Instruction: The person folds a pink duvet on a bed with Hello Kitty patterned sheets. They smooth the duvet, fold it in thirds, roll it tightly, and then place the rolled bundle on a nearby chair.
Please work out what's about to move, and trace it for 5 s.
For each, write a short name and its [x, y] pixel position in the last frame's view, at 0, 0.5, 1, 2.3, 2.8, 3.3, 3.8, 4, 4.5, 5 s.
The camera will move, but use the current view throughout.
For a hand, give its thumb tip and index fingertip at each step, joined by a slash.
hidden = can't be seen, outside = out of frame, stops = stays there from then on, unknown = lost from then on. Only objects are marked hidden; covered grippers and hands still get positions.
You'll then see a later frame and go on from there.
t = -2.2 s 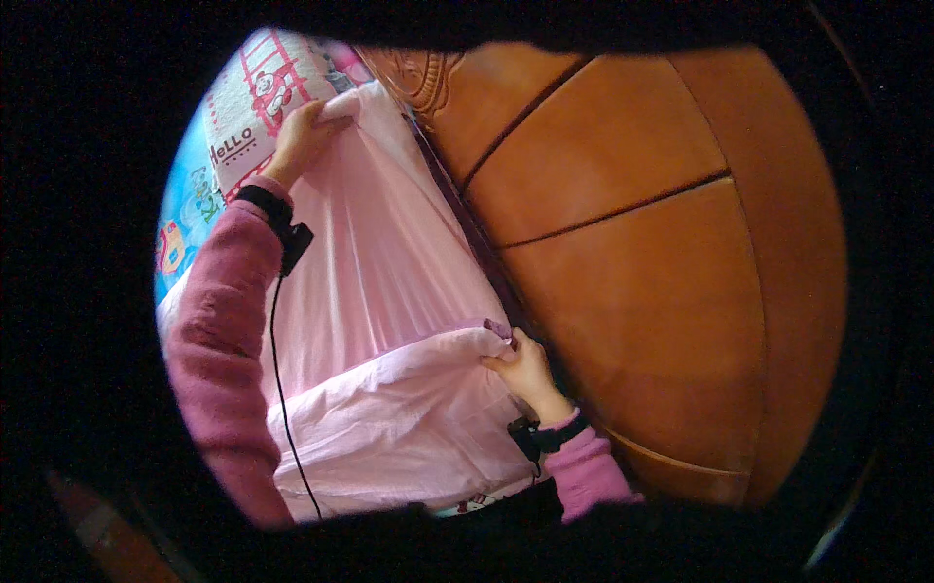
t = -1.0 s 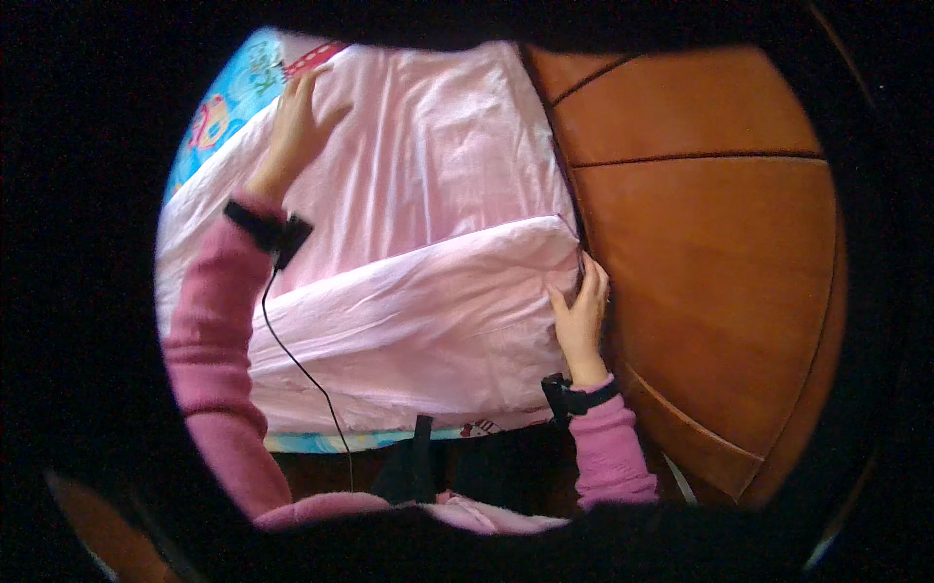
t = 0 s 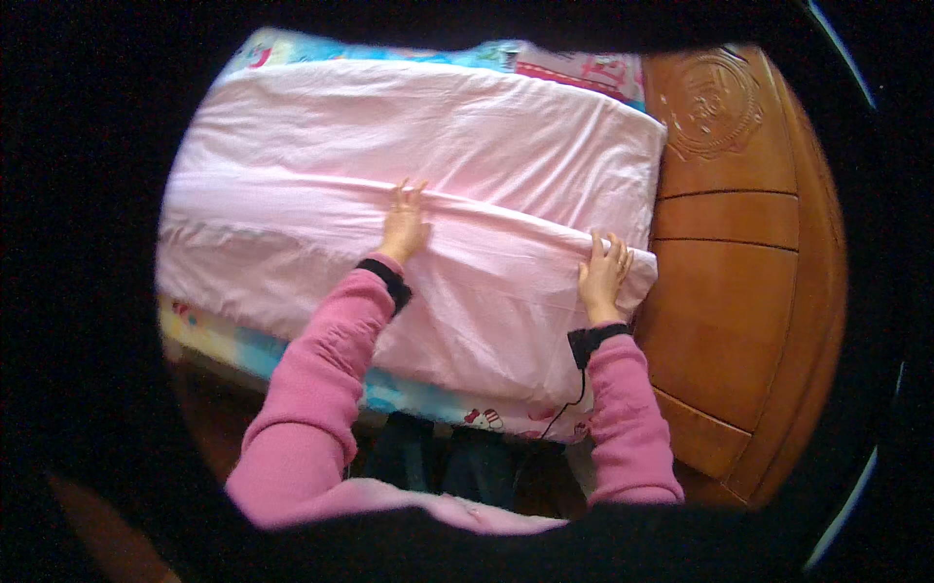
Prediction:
pink duvet: [401, 211] [341, 236] [290, 225] [268, 201] [258, 203] [279, 217] [342, 221] [370, 229] [470, 253] [494, 250]
left hand: [426, 223]/[422, 187] [403, 294]/[398, 274] [275, 291]/[265, 272] [236, 211]/[240, 196] [242, 204]/[236, 183] [274, 229]/[264, 200] [275, 229]/[265, 201] [316, 256]/[306, 221] [445, 288]/[431, 245] [548, 313]/[539, 269]
right hand: [584, 264]/[592, 237] [538, 310]/[559, 285] [411, 295]/[425, 257] [303, 227]/[310, 204] [291, 220]/[294, 188] [284, 236]/[299, 201] [311, 268]/[322, 231] unknown

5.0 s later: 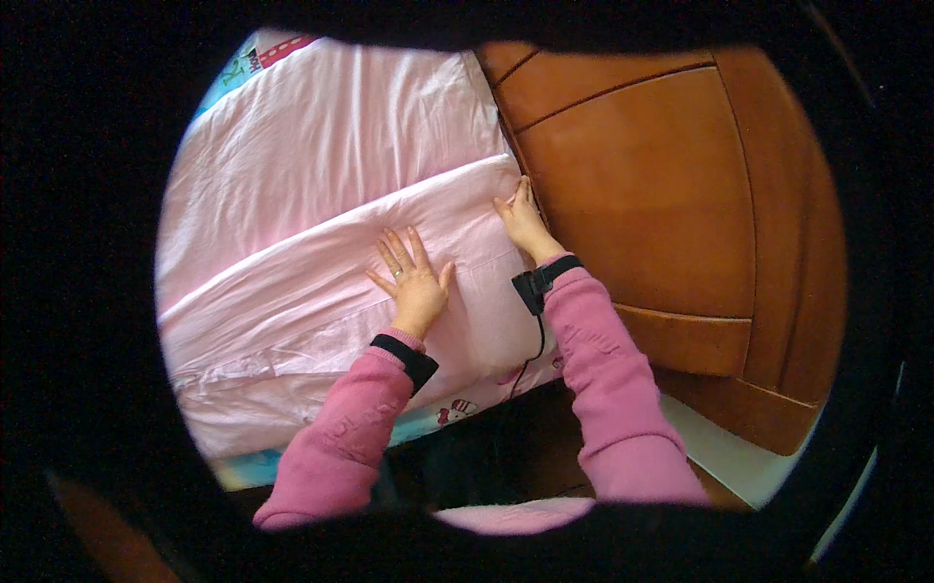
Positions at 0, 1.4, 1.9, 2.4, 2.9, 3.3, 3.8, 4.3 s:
pink duvet: [350, 240] [316, 255] [223, 293] [154, 359] [171, 347] [173, 358] [131, 378] [143, 367]
left hand: [449, 267]/[409, 228] [455, 255]/[421, 215] [345, 334]/[342, 289] [181, 380]/[224, 385] [216, 371]/[221, 356] [199, 359]/[190, 334] [113, 359]/[103, 332] [169, 389]/[157, 375]
right hand: [492, 197]/[524, 174] [500, 222]/[497, 221] [356, 346]/[342, 266] [213, 417]/[203, 365] [210, 455]/[207, 430] [360, 523]/[373, 493] [250, 454]/[226, 424] [230, 422]/[207, 386]

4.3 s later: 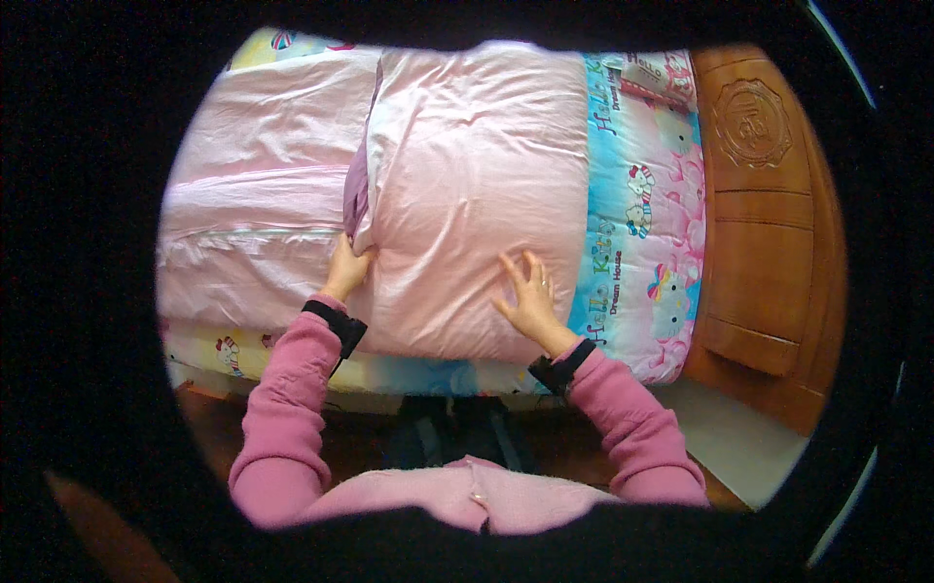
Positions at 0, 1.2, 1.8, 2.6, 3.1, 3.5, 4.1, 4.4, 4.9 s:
pink duvet: [379, 204] [372, 174] [382, 191] [422, 246] [450, 205] [399, 203] [337, 174] stops
left hand: [377, 246]/[354, 228] [361, 176]/[358, 184] [360, 169]/[359, 147] [356, 385]/[391, 359] [524, 249]/[543, 209] [496, 357]/[511, 324] [330, 360]/[334, 346] [234, 350]/[238, 338] [177, 361]/[178, 349]
right hand: [495, 299]/[505, 254] [448, 138]/[456, 98] [415, 98]/[409, 76] [534, 394]/[510, 369] [528, 294]/[570, 252] [529, 375]/[554, 334] [484, 337]/[494, 318] [355, 338]/[352, 295] [303, 316]/[296, 269]

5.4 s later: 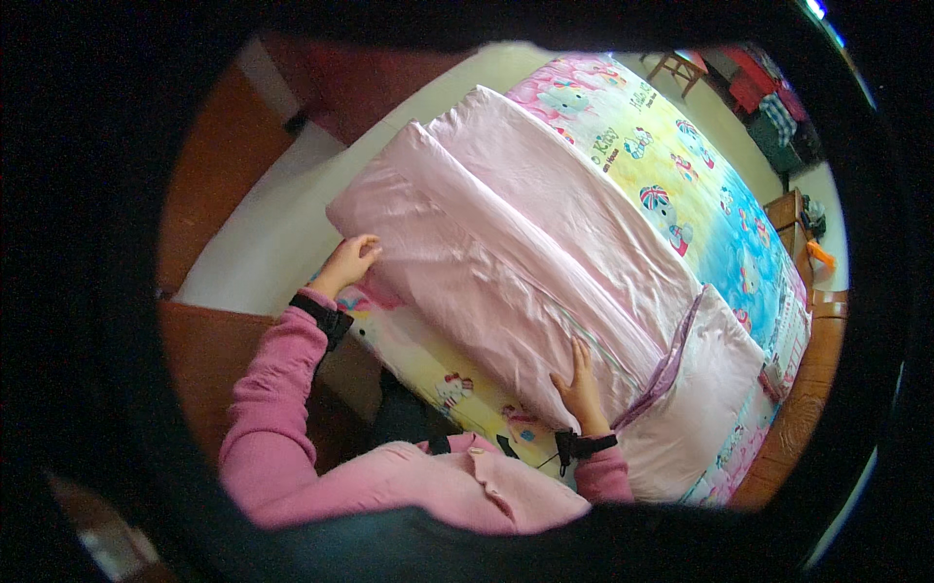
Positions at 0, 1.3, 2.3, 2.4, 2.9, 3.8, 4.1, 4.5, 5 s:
pink duvet: [533, 270] [472, 198] [513, 216] [514, 220] [603, 301] [640, 356] [646, 351] [632, 354] [647, 353]
left hand: [380, 252]/[377, 241] [407, 169]/[403, 184] [416, 159]/[414, 161] [415, 160]/[412, 163] [512, 216]/[516, 179] [598, 323]/[607, 279] [629, 328]/[632, 283] [614, 352]/[625, 314] [618, 354]/[628, 311]
right hand: [554, 375]/[576, 338] [401, 201]/[421, 173] [415, 200]/[432, 174] [417, 202]/[435, 174] [498, 270]/[526, 228] [644, 396]/[674, 389] [638, 389]/[672, 379] [639, 389]/[665, 375] [668, 399]/[685, 379]

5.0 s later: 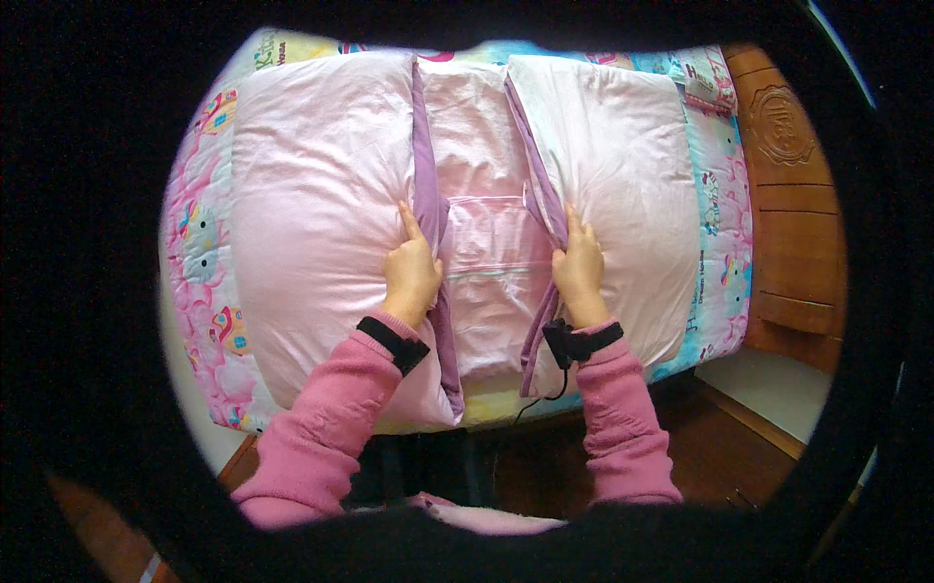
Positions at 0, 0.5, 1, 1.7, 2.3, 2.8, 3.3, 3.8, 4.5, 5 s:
pink duvet: [474, 226] [451, 224] [403, 245] [399, 234] [447, 225] [518, 226] [525, 224] [511, 229] [539, 227] [534, 250]
left hand: [436, 261]/[397, 208] [458, 271]/[419, 221] [451, 323]/[412, 276] [422, 360]/[392, 323] [441, 404]/[431, 372] [566, 294]/[548, 254] [536, 239]/[493, 225] [588, 241]/[569, 229] [574, 248]/[551, 219] [564, 239]/[526, 212]
right hand: [561, 249]/[566, 207] [514, 261]/[534, 216] [394, 262]/[390, 209] [422, 265]/[414, 206] [422, 264]/[424, 213] [686, 277]/[703, 254] [680, 237]/[679, 233] [689, 237]/[682, 236] [680, 235]/[667, 240] [703, 245]/[692, 249]

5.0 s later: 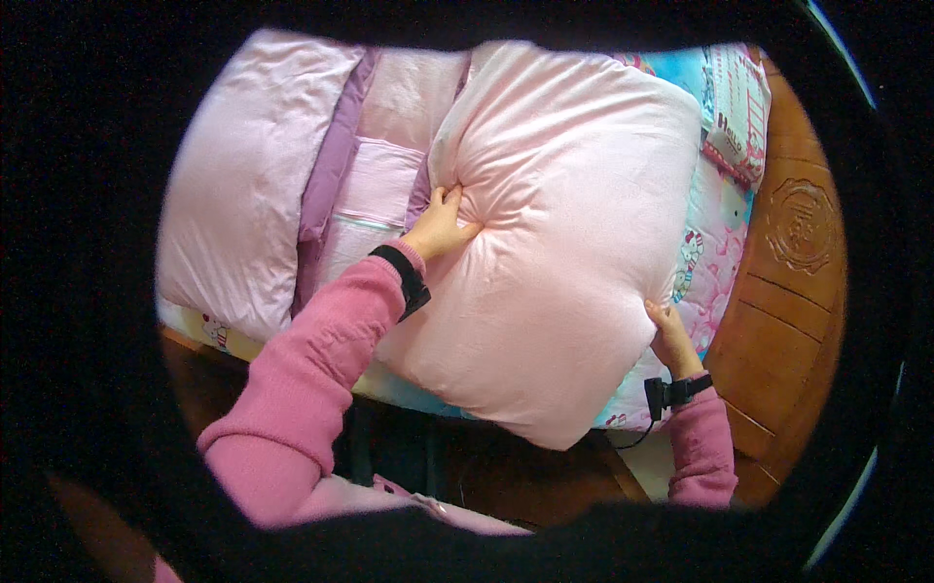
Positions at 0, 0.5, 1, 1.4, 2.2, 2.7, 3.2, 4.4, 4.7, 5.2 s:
pink duvet: [438, 226] [327, 198] [141, 194] [190, 168] [201, 168] [165, 151] [152, 164] [191, 151] [208, 135] [206, 118]
left hand: [480, 227]/[453, 185] [389, 202]/[378, 168] [107, 323]/[124, 257] [180, 303]/[165, 253] [190, 304]/[178, 268] [130, 319]/[141, 299] [147, 283]/[154, 267] [160, 224]/[151, 153] [167, 201]/[168, 146] [167, 186]/[182, 139]
right hand: [648, 301]/[633, 301] [544, 251]/[549, 249] [179, 119]/[193, 123] [164, 136]/[180, 135] outside outside outside [182, 213]/[182, 136] [195, 208]/[197, 135] [212, 191]/[215, 120]

